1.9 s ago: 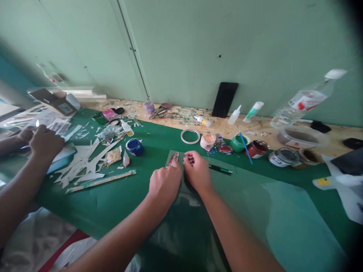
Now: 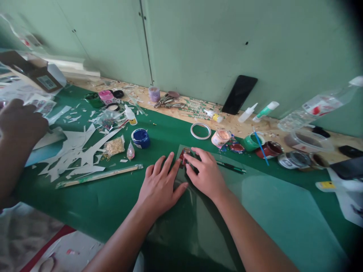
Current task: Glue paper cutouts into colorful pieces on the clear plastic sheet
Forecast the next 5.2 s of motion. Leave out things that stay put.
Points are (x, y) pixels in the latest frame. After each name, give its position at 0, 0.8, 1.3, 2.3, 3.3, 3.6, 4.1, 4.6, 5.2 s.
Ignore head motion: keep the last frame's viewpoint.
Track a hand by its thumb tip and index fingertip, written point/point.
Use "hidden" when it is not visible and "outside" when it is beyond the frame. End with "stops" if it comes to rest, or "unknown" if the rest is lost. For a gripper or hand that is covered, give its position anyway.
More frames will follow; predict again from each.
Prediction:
green and black craft knife: (229, 166) (229, 166) (229, 166) (229, 166) (220, 160) (215, 160) stops
left hand: (184, 182)/(180, 160) (183, 182)/(179, 161) (183, 183)/(180, 161) (183, 183)/(184, 163) (183, 184)/(180, 157) (183, 184)/(179, 159) (184, 185)/(187, 165) (184, 185)/(187, 165) (188, 180)/(188, 160)
right hand: (189, 164)/(183, 155) (195, 168)/(183, 165) (196, 167)/(185, 166) (213, 150)/(211, 152) (217, 161)/(217, 160) (220, 166)/(218, 163) (222, 166)/(218, 162) stops

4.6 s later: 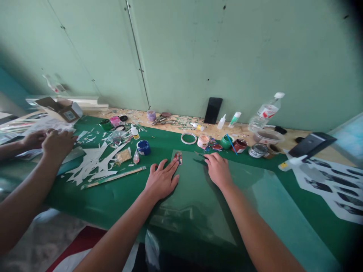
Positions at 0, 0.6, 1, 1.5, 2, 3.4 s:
left hand: (178, 176)/(180, 162) (181, 172)/(180, 158) (181, 170)/(179, 154) (184, 170)/(180, 153) (186, 168)/(181, 152) (187, 165)/(182, 149)

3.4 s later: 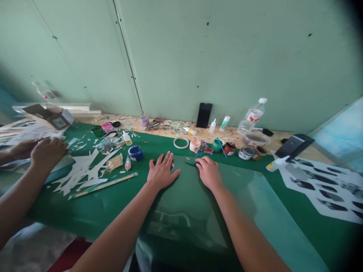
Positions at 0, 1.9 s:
left hand: (179, 170)/(174, 154) outside

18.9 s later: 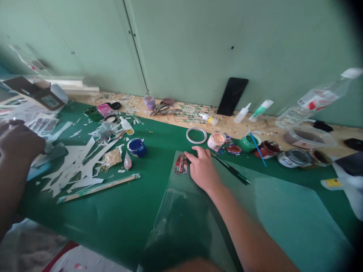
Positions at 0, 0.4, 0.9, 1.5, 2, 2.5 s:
left hand: (202, 224)/(207, 232) (179, 171)/(180, 158) (179, 173)/(183, 162) (183, 172)/(181, 155) (185, 169)/(184, 152) (186, 169)/(185, 151)
right hand: (194, 161)/(184, 153) (196, 160)/(186, 157) (200, 155)/(198, 151) (200, 151)/(204, 163) stops

